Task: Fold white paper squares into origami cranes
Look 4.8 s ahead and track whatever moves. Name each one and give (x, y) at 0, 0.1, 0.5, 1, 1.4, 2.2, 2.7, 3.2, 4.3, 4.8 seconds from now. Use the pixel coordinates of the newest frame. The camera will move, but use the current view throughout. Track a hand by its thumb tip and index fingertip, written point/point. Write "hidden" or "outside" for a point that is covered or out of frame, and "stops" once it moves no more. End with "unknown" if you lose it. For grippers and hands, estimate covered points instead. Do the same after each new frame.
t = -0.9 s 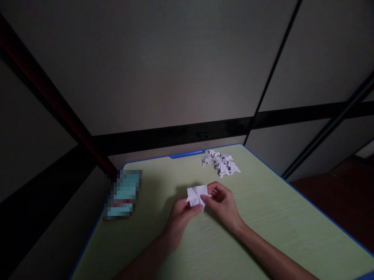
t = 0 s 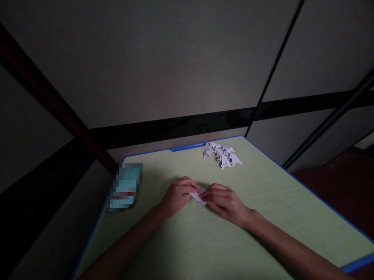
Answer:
partly folded white origami paper: (199, 196) (198, 197) (197, 202) (193, 200) (195, 202) (194, 203) (195, 206) (196, 206) (193, 203) (192, 202)
left hand: (195, 191)/(201, 197) (196, 193)/(201, 199) (189, 205)/(199, 201) (185, 209)/(198, 211) (194, 203)/(194, 209) (191, 204)/(193, 207) (190, 204)/(192, 207) (190, 204)/(193, 208) (189, 230)/(201, 217) (195, 232)/(201, 219)
right hand: (207, 202)/(200, 207) (205, 212)/(200, 215) (201, 214)/(196, 214) (195, 205)/(194, 208) (196, 201)/(196, 206) (198, 208)/(199, 213) (196, 208)/(199, 210) (197, 205)/(198, 210) (196, 200)/(196, 205) (197, 202)/(194, 202)

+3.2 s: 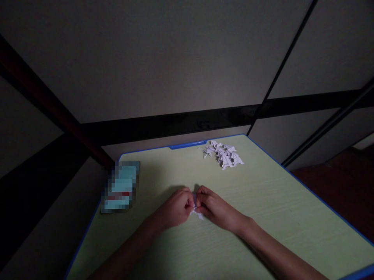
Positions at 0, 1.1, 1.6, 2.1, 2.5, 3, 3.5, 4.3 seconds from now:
partly folded white origami paper: (196, 208) (193, 205) (191, 204) (191, 205) (192, 205) (193, 206) (191, 202) (190, 200)
left hand: (190, 205)/(193, 211) (188, 234)/(201, 220) (195, 236)/(201, 222) (192, 241)/(202, 223) (192, 227)/(199, 218) (191, 242)/(205, 222) (203, 261)/(204, 217) (186, 223)/(196, 205)
right hand: (197, 208)/(198, 213) (196, 202)/(196, 207) (197, 205)/(194, 204) (196, 203)/(195, 205) (195, 203)/(194, 206) (193, 205)/(194, 206) (203, 202)/(201, 202) (197, 199)/(196, 201)

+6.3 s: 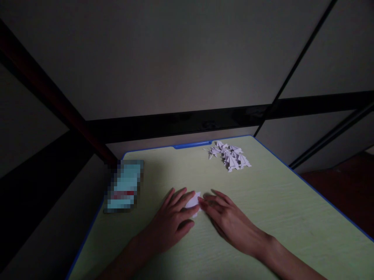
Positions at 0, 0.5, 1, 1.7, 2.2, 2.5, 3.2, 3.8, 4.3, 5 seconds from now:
partly folded white origami paper: (194, 202) (201, 208) (208, 216) (206, 212) (206, 212) (205, 211) (204, 211) (206, 210) (205, 210) (200, 208)
left hand: (191, 223)/(201, 208) (194, 234)/(202, 204) (194, 229)/(211, 216) (198, 239)/(209, 217) (196, 235)/(207, 224) (195, 238)/(206, 223) (196, 236)/(212, 222) (197, 230)/(214, 223) (192, 230)/(206, 205) (190, 222)/(203, 210)
right hand: (209, 214)/(198, 207) (212, 224)/(203, 209) (215, 231)/(205, 213) (217, 222)/(212, 220) (212, 208)/(211, 216) (212, 206)/(211, 212) (211, 204)/(213, 207) (210, 204)/(218, 201) (212, 219)/(211, 205) (206, 210)/(203, 207)

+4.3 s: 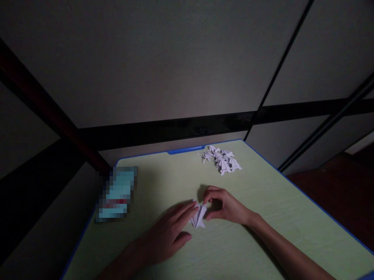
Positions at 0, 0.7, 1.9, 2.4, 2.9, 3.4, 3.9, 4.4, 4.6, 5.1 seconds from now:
partly folded white origami paper: (198, 214) (193, 213) (191, 224) (191, 224) (191, 226) (187, 210) (193, 209) (196, 218) (195, 216) (192, 218)
left hand: (186, 235)/(200, 209) (184, 228)/(197, 214) (190, 219)/(191, 207) (190, 227)/(194, 220) (191, 225)/(191, 213) (189, 216)/(184, 193) (193, 220)/(188, 197) (191, 211)/(202, 212) (181, 219)/(198, 204) (186, 229)/(200, 214)
right hand: (205, 222)/(205, 209) (199, 214)/(197, 212) (197, 224)/(189, 226) (199, 223)/(197, 227) (199, 226)/(186, 226) (188, 210)/(194, 211) (192, 205)/(196, 211) (198, 228)/(203, 232) (197, 228)/(197, 229) (197, 223)/(193, 225)

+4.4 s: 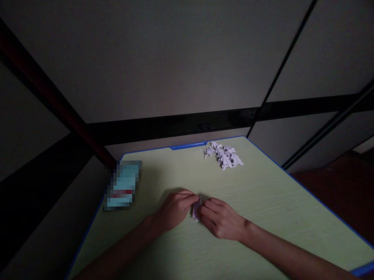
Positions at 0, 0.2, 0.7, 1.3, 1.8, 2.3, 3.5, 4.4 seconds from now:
partly folded white origami paper: (197, 208) (196, 207) (194, 208) (198, 205) (198, 204) (198, 205) (198, 201) (198, 201)
left hand: (192, 202)/(203, 203) (183, 209)/(199, 196) (188, 218)/(201, 205) (194, 205)/(199, 208) (194, 202)/(196, 205) (193, 202)/(197, 205) (187, 210)/(198, 209) (185, 221)/(198, 211)
right hand: (199, 216)/(204, 221) (198, 217)/(198, 218) (198, 213)/(194, 214) (200, 203)/(198, 210) (204, 202)/(199, 206) (204, 202)/(202, 203) (206, 222)/(199, 219) (200, 225)/(194, 217)

